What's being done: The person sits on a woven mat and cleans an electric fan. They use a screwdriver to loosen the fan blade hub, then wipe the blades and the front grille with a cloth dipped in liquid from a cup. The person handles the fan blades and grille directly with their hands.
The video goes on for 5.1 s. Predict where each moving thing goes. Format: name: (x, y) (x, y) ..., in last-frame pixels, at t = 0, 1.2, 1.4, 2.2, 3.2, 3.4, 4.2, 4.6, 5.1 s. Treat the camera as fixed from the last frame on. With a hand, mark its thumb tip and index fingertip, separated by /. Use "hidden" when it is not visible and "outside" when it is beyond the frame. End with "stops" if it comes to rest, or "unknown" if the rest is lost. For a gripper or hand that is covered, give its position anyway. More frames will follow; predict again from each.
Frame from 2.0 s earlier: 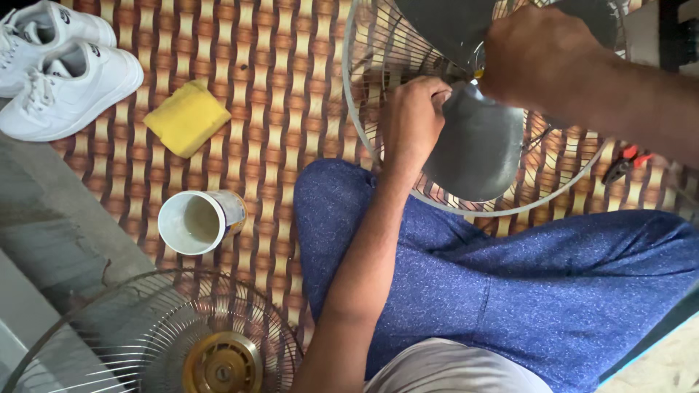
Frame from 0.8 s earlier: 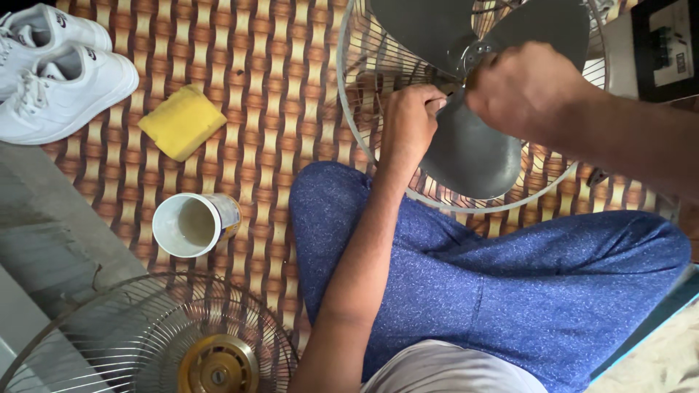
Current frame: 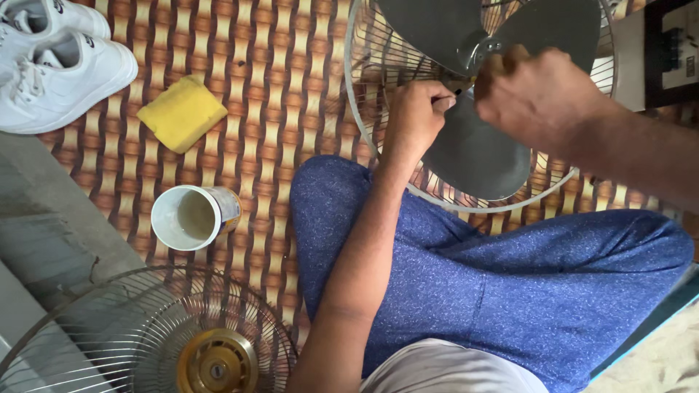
electric fan with gray blades: (478, 60) (481, 64) (485, 65) (497, 74) (495, 81) (497, 81) (499, 83) (504, 81) (497, 83)
green and yellow screwdriver: (470, 84) (481, 85) (486, 82) (508, 96) (500, 96) (499, 96) (507, 105) (490, 99) (499, 99)
left hand: (453, 100)/(453, 95) (377, 61)/(362, 43) (369, 59)/(344, 37) (380, 103)/(364, 71) (390, 112)/(368, 84) (391, 115)/(364, 85) (386, 108)/(368, 79) (395, 91)/(366, 76) (383, 45)/(358, 50)
right hand: (540, 102)/(530, 99) (538, 112)/(518, 82) (531, 101)/(510, 74) (521, 112)/(521, 80) (509, 111)/(506, 87) (510, 106)/(511, 91) (511, 124)/(532, 108) (515, 152)/(515, 108) (521, 117)/(521, 98)

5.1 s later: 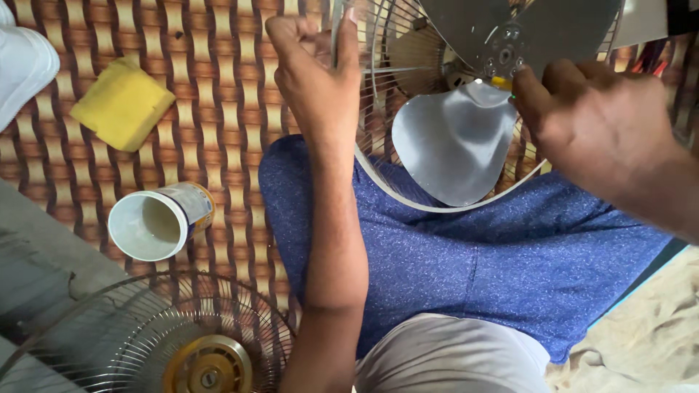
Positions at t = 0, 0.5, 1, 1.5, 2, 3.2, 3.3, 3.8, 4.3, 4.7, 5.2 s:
electric fan with gray blades: (499, 57) (496, 61) (493, 60) (499, 55) (499, 49) (500, 44) (497, 46) (494, 48) (497, 48) (497, 41) (495, 40)
green and yellow screwdriver: (502, 83) (501, 84) (503, 84) (493, 80) hidden (489, 68) (487, 70) (487, 75) (494, 68) (490, 67) (489, 62)
left hand: (349, 20)/(319, 28) (349, 23)/(333, 6) (346, 25)/(334, 3) (342, 31)/(335, 10) (337, 21)/outside (342, 10)/outside (341, 14)/outside (341, 27)/outside (345, 14)/outside (344, 11)/outside (344, 1)/outside
right hand: (531, 106)/(530, 82) (519, 104)/(529, 88) (511, 104)/(523, 78) (530, 109)/(521, 78) (526, 104)/(525, 80) (530, 97)/(545, 54) (539, 80)/(542, 45) (541, 128)/(548, 126) (526, 87)/(543, 77) (518, 104)/(531, 63) (535, 108)/(533, 93)

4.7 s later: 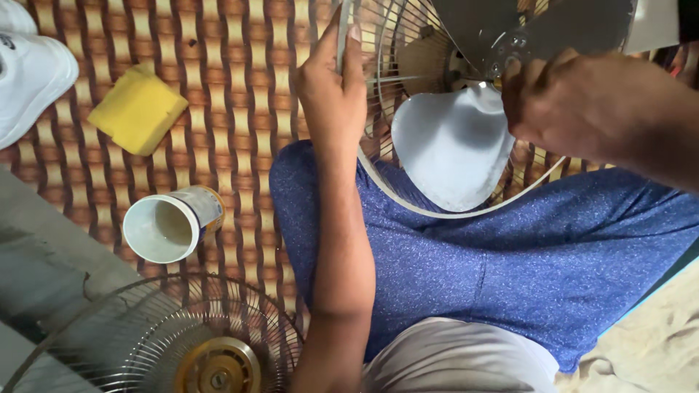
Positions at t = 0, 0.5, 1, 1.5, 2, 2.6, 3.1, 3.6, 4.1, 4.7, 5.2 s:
electric fan with gray blades: (505, 57) (503, 57) (507, 60) (479, 14) (511, 60) (515, 30) (507, 18) (504, 17) (506, 25) (511, 12) outside
green and yellow screwdriver: (498, 82) (497, 75) (510, 89) (627, 157) (646, 137) (643, 127) outside outside outside outside (617, 63)
left hand: (353, 32)/(348, 5) (353, 24)/outside (356, 24)/(353, 12) (319, 31)/outside (360, 165)/(331, 137) (388, 173)/(355, 148) (391, 170)/(353, 141) (391, 159)/(348, 132) (396, 163)/(361, 138) (395, 153)/(355, 130) (393, 154)/(354, 132)
right hand: (527, 118)/(540, 77) (545, 121)/(543, 106) (540, 117)/(532, 85) (604, 167)/(622, 147) (625, 142)/(643, 119) (617, 140)/(633, 122) outside (674, 61)/outside (675, 65)/(694, 52) (697, 71)/outside (621, 62)/(625, 51)

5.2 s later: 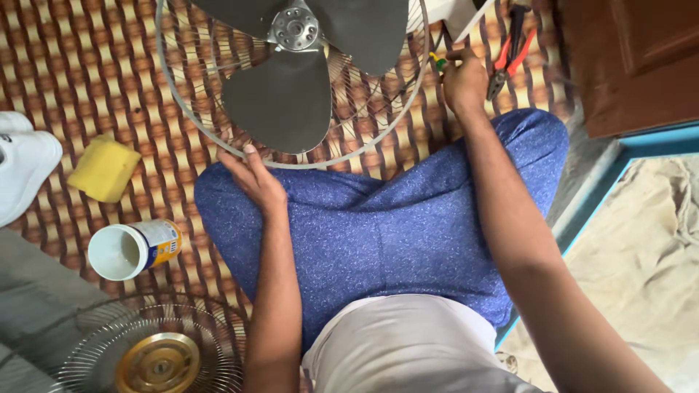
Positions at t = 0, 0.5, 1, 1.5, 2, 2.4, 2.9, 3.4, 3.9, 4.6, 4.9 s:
electric fan with gray blades: (295, 28) (294, 33) (293, 36) (279, 45) (287, 50) (302, 39) stops
green and yellow screwdriver: (438, 61) (417, 94) stops
stained white cloth: outside outside outside outside outside (382, 32) (272, 199) (183, 282) (216, 262) (245, 250) (266, 245)
white plastic cup with printed label: (132, 249) (132, 249) (132, 249) (132, 249) (132, 249) (132, 249) (132, 249) (132, 249) (132, 249) (111, 248) (120, 247)
left hand: (248, 148)/(224, 140) (248, 143)/(223, 138) (229, 144)/(213, 132) (188, 158)/(188, 141) (203, 159)/(202, 142) (211, 170)/(178, 162) (199, 213)/(172, 185) (157, 271)/(152, 238) (127, 221)/(75, 289) (130, 222)/(92, 283) (135, 220)/(92, 271)
right hand: (449, 62)/(452, 54) (437, 79)/(441, 63) outside outside outside (416, 25)/outside (284, 164)/(255, 131) (183, 283)/(155, 239) (205, 227)/(222, 226) (251, 228)/(247, 208) (305, 214)/(281, 193)

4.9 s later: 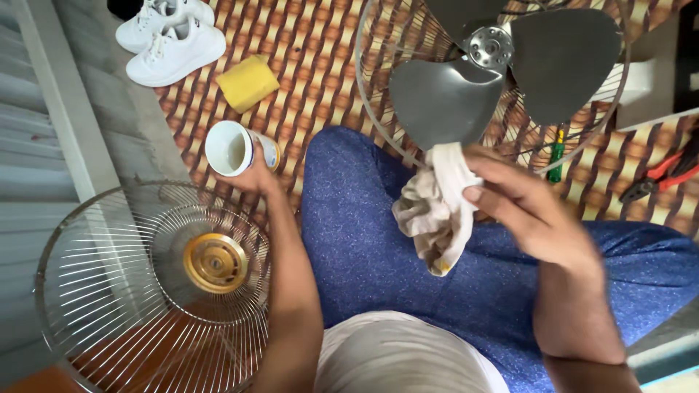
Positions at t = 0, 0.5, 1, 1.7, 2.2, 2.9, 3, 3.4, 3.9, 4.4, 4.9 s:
stained white cloth: (437, 207) (623, 172) (693, 233) (670, 215) outside (674, 164) (667, 161) (666, 162) (665, 171) outside outside
white plastic cup with printed label: (239, 150) (292, 97) (561, 175) (571, 190) (588, 173) (593, 166) (594, 168) (593, 168) (601, 171) (662, 190) (692, 165)
left hand: (260, 133)/(209, 157) (333, 127)/(247, 94) (560, 213)/(564, 124) (569, 235)/(573, 140) (591, 227)/(578, 120) (603, 221)/(590, 117) (602, 221)/(589, 119) (602, 220)/(589, 117) (611, 224)/(596, 121) (671, 235)/(666, 143) outside/(696, 126)
right hand: (473, 199)/(455, 170) (648, 133)/(683, 109) outside (682, 198)/(675, 170) (682, 185)/outside (665, 162)/(654, 137) (646, 163)/(654, 136) (638, 170)/(644, 127) (669, 176)/(645, 160) outside outside

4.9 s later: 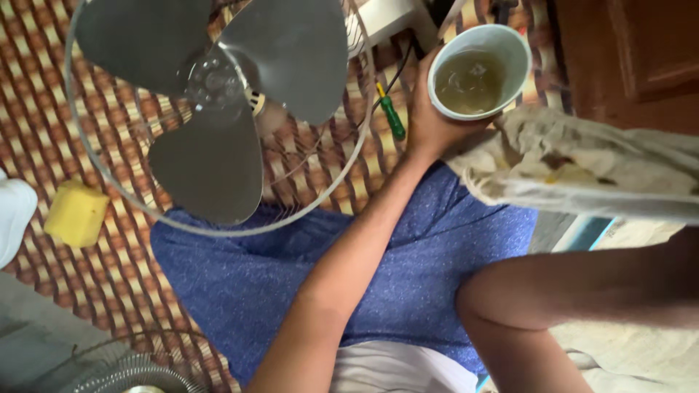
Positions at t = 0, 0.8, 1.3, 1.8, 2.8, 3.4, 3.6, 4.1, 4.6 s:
electric fan with gray blades: (214, 83) (214, 83) (214, 83) (214, 83) (210, 75) (198, 79) (189, 72) (200, 75) (199, 72)
stained white cloth: (579, 166) (564, 160) (378, 246) (219, 192) (178, 151) (208, 179) (211, 167) (194, 180) (192, 178)
white plastic cup with printed label: (478, 74) (464, 85) stops
left hand: (496, 117)/(445, 48) (465, 146)/(406, 102) (394, 267)/(358, 219) (70, 177)/(55, 167) (161, 140)/(155, 138) (136, 134)/(139, 129) (135, 137)/(138, 133) (134, 137)/(138, 130) (141, 139)/(143, 133)
right hand: (673, 168)/(684, 146) (635, 174)/(653, 136) (391, 251)/(354, 216) (186, 140)/(152, 121) (184, 152)/(160, 146) (178, 175)/(147, 160) (164, 140)/(140, 121) (149, 169)/(125, 157) (153, 167)/(122, 151)

